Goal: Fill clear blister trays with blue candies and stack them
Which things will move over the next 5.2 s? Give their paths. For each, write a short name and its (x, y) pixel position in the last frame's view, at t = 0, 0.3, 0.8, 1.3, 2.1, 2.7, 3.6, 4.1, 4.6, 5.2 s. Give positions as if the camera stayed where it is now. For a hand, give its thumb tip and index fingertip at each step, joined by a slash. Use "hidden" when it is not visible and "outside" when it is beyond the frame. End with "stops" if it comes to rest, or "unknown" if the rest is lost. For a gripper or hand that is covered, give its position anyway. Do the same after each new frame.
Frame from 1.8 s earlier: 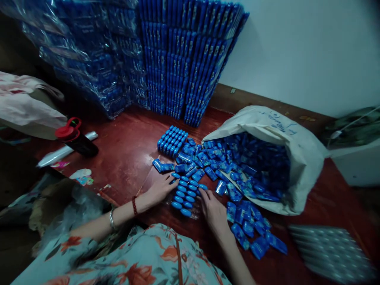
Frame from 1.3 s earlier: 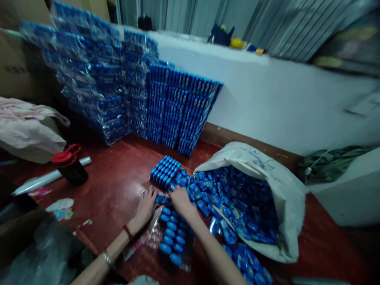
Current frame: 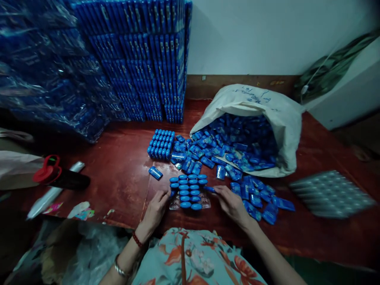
blue candy pack: (171, 193) (176, 183) (177, 181) (178, 179) (174, 180) stops
blue candy pack: (210, 189) (211, 190) (205, 183) (205, 182) (201, 179) stops
blue candy pack: (156, 173) (156, 173) (156, 173) (156, 173) (156, 172) (167, 192) (175, 186) (173, 184) stops
blue candy pack: (221, 172) (221, 172) (221, 172) (221, 172) (218, 168) (211, 193) (204, 186) (201, 183) stops
blue candy pack: hidden hidden hidden hidden (178, 156) (178, 156) (178, 156) (178, 156) (170, 160) (168, 197)
blue candy pack: hidden hidden hidden hidden hidden hidden hidden (231, 177) (234, 179) (225, 190)
left hand: (166, 198)/(174, 190) (173, 193)/(180, 189) (168, 189)/(176, 183) (174, 189)/(181, 184) (160, 171)/(154, 166) (166, 194)/(164, 191) (173, 197)/(181, 193) (176, 165)/(180, 160) (172, 165)/(172, 155) (164, 201)/(169, 195)
right hand: (218, 194)/(211, 189) (219, 196)/(213, 191) (210, 192)/(201, 191) (211, 193)/(201, 185) (215, 172)/(220, 161) (217, 198)/(213, 191) (206, 195)/(201, 195) (203, 194)/(199, 187) (232, 180)/(233, 174) (227, 190)/(229, 185)

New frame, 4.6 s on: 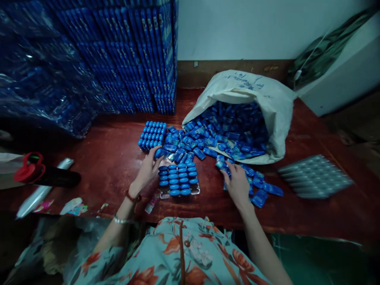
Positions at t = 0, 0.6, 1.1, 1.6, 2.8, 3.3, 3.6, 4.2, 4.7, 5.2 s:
blue candy pack: (160, 153) (160, 189) (163, 183) (162, 183) (163, 178) stops
blue candy pack: (224, 168) (215, 179) (197, 187) (192, 179) (192, 178) (192, 178) (192, 178) (192, 178) (192, 178) hidden
blue candy pack: hidden hidden hidden hidden (181, 149) (144, 181) (151, 192) (146, 190) (162, 186) (163, 183)
blue candy pack: hidden (217, 188) (217, 188) (217, 188) (216, 191) (196, 187) (190, 190) (191, 187) (191, 185) (188, 184)
left hand: (163, 157)/(162, 148) (156, 193)/(161, 187) (162, 195)/(170, 189) (163, 182)/(163, 171) (180, 158)/(185, 149) (142, 179)/(138, 175) (148, 192)/(145, 190) (144, 193)/(140, 187) (158, 193)/(164, 185) (160, 194)/(169, 188)
right hand: (223, 169)/(224, 163) (218, 178)/(219, 174) (204, 190)/(196, 185) (194, 187)/(189, 181) (214, 194)/(217, 184) (204, 191)/(200, 185) (204, 193)/(193, 191) (202, 193)/(194, 193) (198, 192)/(191, 190) (188, 178)/(188, 163)

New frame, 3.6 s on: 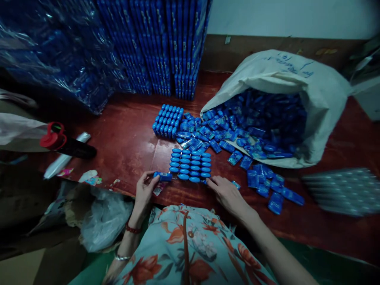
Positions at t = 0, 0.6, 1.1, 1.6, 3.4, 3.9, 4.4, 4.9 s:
clear blister tray: (190, 168) (190, 168) (190, 168) (190, 167) (164, 110) (167, 110) stops
clear blister tray: (346, 190) (346, 190) (346, 190) (346, 190) (346, 190) (346, 190) (372, 186) (363, 185)
blue candy pack: (163, 177) (157, 173) (174, 173) (175, 170) hidden hidden hidden hidden
left hand: (160, 176)/(157, 174) (155, 176)/(152, 169) (169, 178)/(176, 172) (171, 179)/(180, 175) (156, 128)/(150, 124) (179, 143)/(174, 137) (201, 142)/(195, 133) (201, 142)/(199, 134)
right hand: (216, 186)/(204, 183) (214, 186)/(205, 184) (210, 185)/(202, 181) (202, 169)/(205, 154) (175, 85)/(171, 94) (188, 126)/(184, 126) (340, 173)/(353, 173) (345, 185)/(341, 190)

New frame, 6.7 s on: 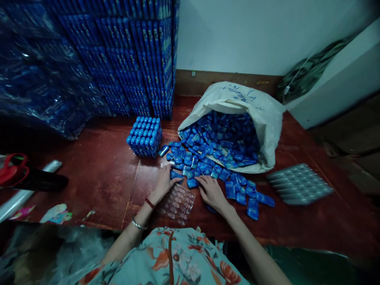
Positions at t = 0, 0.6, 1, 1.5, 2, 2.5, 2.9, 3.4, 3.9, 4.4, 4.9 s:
blue candy pack: hidden (197, 162) (195, 166) (155, 190) (162, 191) (162, 189) stops
blue candy pack: hidden (222, 165) (207, 168) (176, 191) (171, 191) (172, 189) stops
blue candy pack: hidden hidden hidden (171, 179) (171, 179) (171, 179) (171, 179) (152, 181) (162, 197) (164, 193) (166, 189)
blue candy pack: hidden (198, 183) (198, 183) (198, 183) (198, 183) (198, 183) (196, 183) (196, 194) (176, 196) hidden hidden
left hand: (181, 177)/(175, 166) (196, 174)/(198, 169) (191, 168)/(197, 161) (157, 188)/(157, 185) (159, 192)/(165, 186) (162, 192)/(168, 189) (162, 175)/(164, 170) (152, 181)/(152, 179) (156, 201)/(162, 195) (165, 200)/(172, 196) (167, 194)/(168, 193)
right hand: (201, 185)/(194, 178) (223, 167)/(219, 163) (210, 171)/(211, 164) (185, 194)/(174, 187) (180, 192)/(171, 188) (176, 191)/(170, 189) (202, 189)/(191, 181) (198, 196)/(193, 190) (186, 198)/(176, 193) (176, 195)/(171, 194) (180, 194)/(170, 185)

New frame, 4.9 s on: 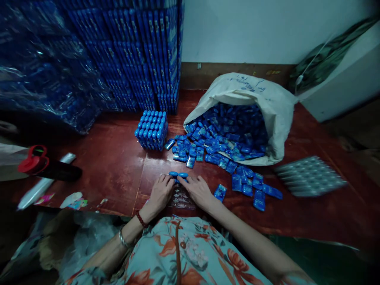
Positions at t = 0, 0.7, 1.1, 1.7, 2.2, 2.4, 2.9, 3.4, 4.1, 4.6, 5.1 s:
clear blister tray: (178, 192) (178, 192) (178, 192) (178, 192) (178, 192) (178, 192) (178, 192) (178, 192) (172, 184) (169, 183) (168, 180)
blue candy pack: (180, 158) (178, 157) (157, 165) (171, 185) (173, 183) (174, 182) hidden hidden (184, 174) stops
blue candy pack: (191, 162) (192, 162) (195, 170) (183, 186) (184, 183) (184, 182) hidden hidden (192, 175) stops
blue candy pack: (220, 192) (220, 192) (220, 192) (220, 192) (220, 192) (220, 192) (220, 192) (219, 185) (193, 185) (179, 189) (170, 185)
blue candy pack: hidden hidden hidden (206, 166) (206, 166) (206, 166) (208, 168) (196, 165) (180, 160) (181, 160) (156, 161)
left hand: (174, 185)/(175, 184) (179, 160)/(184, 153) (161, 168)/(160, 164) (165, 187)/(172, 181) (172, 190)/(179, 182) (171, 187)/(179, 179) (207, 168)/(203, 161) (206, 162)/(208, 157) (167, 159)/(167, 158) (183, 163)/(183, 155) (153, 161)/(150, 157)
right hand: (187, 185)/(177, 177) (192, 164)/(191, 154) (199, 173)/(198, 169) (188, 189)/(184, 185) (180, 187)/(178, 186) (183, 185)/(179, 181) (218, 194)/(226, 181) (220, 189)/(222, 178) (196, 187)/(192, 181) (184, 193)/(182, 190) (175, 190)/(170, 185)

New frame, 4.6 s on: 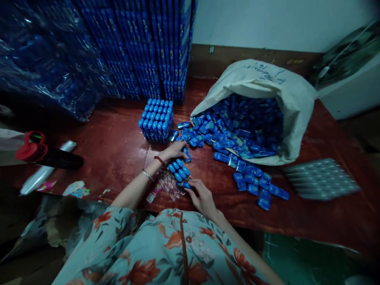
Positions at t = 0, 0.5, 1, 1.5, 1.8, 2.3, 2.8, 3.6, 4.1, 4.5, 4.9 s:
clear blister tray: (175, 180) (173, 177) (184, 177) (192, 175) stops
blue candy pack: (184, 185) (175, 180) (188, 178) (194, 177) (197, 176) stops
blue candy pack: (186, 154) (162, 155) (175, 175) (184, 174) (188, 173) stops
blue candy pack: hidden hidden hidden hidden hidden (188, 131) (193, 146) (165, 166) (187, 181) stops
blue candy pack: hidden hidden hidden hidden hidden hidden (228, 165) (198, 182) stops
left hand: (189, 157)/(188, 149) (158, 155)/(155, 150) (170, 178)/(175, 174) (183, 182)/(189, 178) (185, 174)/(192, 169) (193, 136)/(192, 136) (193, 146)/(198, 139) (165, 165)/(166, 162) (183, 184)/(190, 181) (187, 183)/(192, 180) (199, 154)/(207, 153)
right hand: (189, 189)/(187, 186) (180, 186)/(175, 180) (194, 182)/(189, 182) (192, 180)/(186, 179) (197, 181)/(193, 175) (198, 144)/(193, 139) (233, 164)/(234, 158) (204, 185)/(195, 182) (204, 186)/(195, 180) (220, 178)/(215, 169) (221, 160)/(218, 153)

